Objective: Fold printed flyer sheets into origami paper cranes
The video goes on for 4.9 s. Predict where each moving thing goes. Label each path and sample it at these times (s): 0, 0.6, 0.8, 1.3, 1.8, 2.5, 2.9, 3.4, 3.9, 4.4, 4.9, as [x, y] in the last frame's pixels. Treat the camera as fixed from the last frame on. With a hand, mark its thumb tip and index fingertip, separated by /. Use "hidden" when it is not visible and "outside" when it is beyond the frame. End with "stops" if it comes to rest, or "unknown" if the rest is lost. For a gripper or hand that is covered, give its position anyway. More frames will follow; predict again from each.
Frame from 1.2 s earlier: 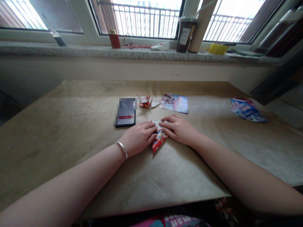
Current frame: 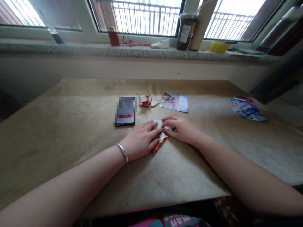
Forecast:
partly folded red, white and blue flyer sheet: [160, 133] [160, 133] [160, 132] [160, 131] [160, 131] [155, 127] stops
left hand: [160, 140]/[163, 130] [159, 140]/[163, 130] [159, 140]/[162, 130] [159, 141]/[164, 133] [160, 153]/[163, 132] [144, 139]/[156, 136] [151, 136]/[158, 135] [150, 136]/[158, 136] stops
right hand: [164, 131]/[162, 129] [165, 131]/[163, 131] [166, 131]/[165, 132] [168, 132]/[166, 131] [170, 133]/[167, 134] [164, 135]/[159, 135] [164, 135]/[160, 135] [163, 135]/[159, 135] [163, 135]/[159, 136] stops

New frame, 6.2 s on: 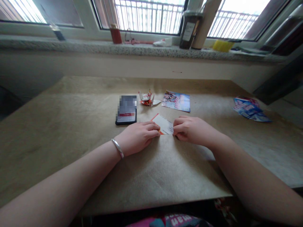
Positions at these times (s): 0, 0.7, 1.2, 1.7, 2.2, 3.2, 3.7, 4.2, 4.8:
left hand: [153, 136]/[161, 136] [153, 136]/[160, 136] [153, 136]/[161, 136] [152, 136]/[160, 137] [152, 136]/[160, 137] [156, 133]/[163, 133] [158, 133]/[162, 132] [156, 133]/[156, 133] [149, 133]/[150, 134]
right hand: [179, 134]/[176, 138] [184, 134]/[181, 138] [187, 133]/[184, 137] [191, 132]/[187, 137] [194, 130]/[191, 134] [169, 133]/[164, 135] stops

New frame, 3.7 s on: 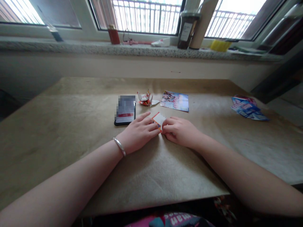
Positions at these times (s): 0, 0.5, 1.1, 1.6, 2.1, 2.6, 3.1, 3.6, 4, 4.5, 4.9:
left hand: [156, 133]/[160, 132] [154, 133]/[154, 133] [147, 134]/[148, 134] [140, 133]/[140, 137] [136, 133]/[136, 138] [133, 133]/[133, 138] [131, 133]/[131, 138] [136, 134]/[138, 138] [140, 133]/[139, 135] [149, 135]/[153, 134] [146, 132]/[145, 134]
right hand: [166, 133]/[163, 135] [167, 133]/[163, 136] [166, 133]/[163, 136] [167, 134]/[164, 136] [167, 133]/[164, 136] [167, 133]/[164, 136] [167, 134]/[164, 137] [169, 133]/[164, 135] [170, 131]/[164, 133] [168, 131]/[164, 134] [173, 129]/[170, 129]

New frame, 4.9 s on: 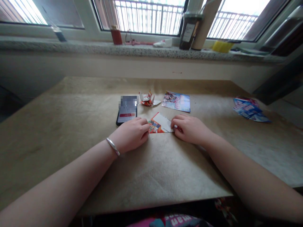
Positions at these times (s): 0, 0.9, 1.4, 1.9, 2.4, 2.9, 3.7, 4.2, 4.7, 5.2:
left hand: [148, 132]/[147, 133] [149, 131]/[154, 122] [147, 129]/[154, 115] [152, 126]/[154, 118] [153, 129]/[155, 122] [153, 137]/[158, 131] [155, 141]/[161, 136] [154, 140]/[159, 140] [159, 149]/[162, 143] [158, 142]/[159, 142]
right hand: [175, 129]/[173, 129] [173, 126]/[170, 110] [174, 123]/[174, 123] [175, 126]/[174, 128] [173, 137]/[174, 139] [171, 141]/[173, 143] [174, 142]/[171, 141] [175, 140]/[173, 140] [173, 138]/[170, 141] [172, 136]/[170, 139]

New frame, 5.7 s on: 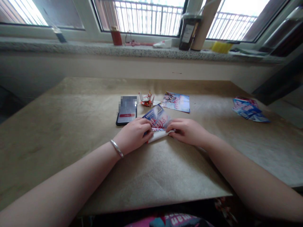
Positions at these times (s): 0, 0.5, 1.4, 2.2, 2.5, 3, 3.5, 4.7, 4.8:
left hand: [153, 133]/[150, 135] [152, 131]/[149, 132] [151, 130]/[149, 129] [150, 129]/[149, 131] [155, 134]/[154, 135] [154, 134]/[152, 136] [158, 139]/[156, 136] [159, 142]/[161, 136] [159, 143]/[160, 136]

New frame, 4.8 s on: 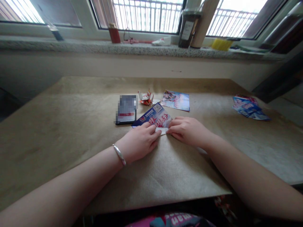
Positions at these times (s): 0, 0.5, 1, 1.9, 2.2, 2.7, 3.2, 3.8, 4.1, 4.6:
right hand: [171, 133]/[169, 136] [170, 133]/[167, 136] [167, 135]/[164, 138] [172, 132]/[171, 136] [177, 132]/[176, 134] [183, 129]/[181, 133] [186, 129]/[183, 133] [186, 129]/[184, 132] [172, 134]/[168, 137] [169, 135]/[163, 138]

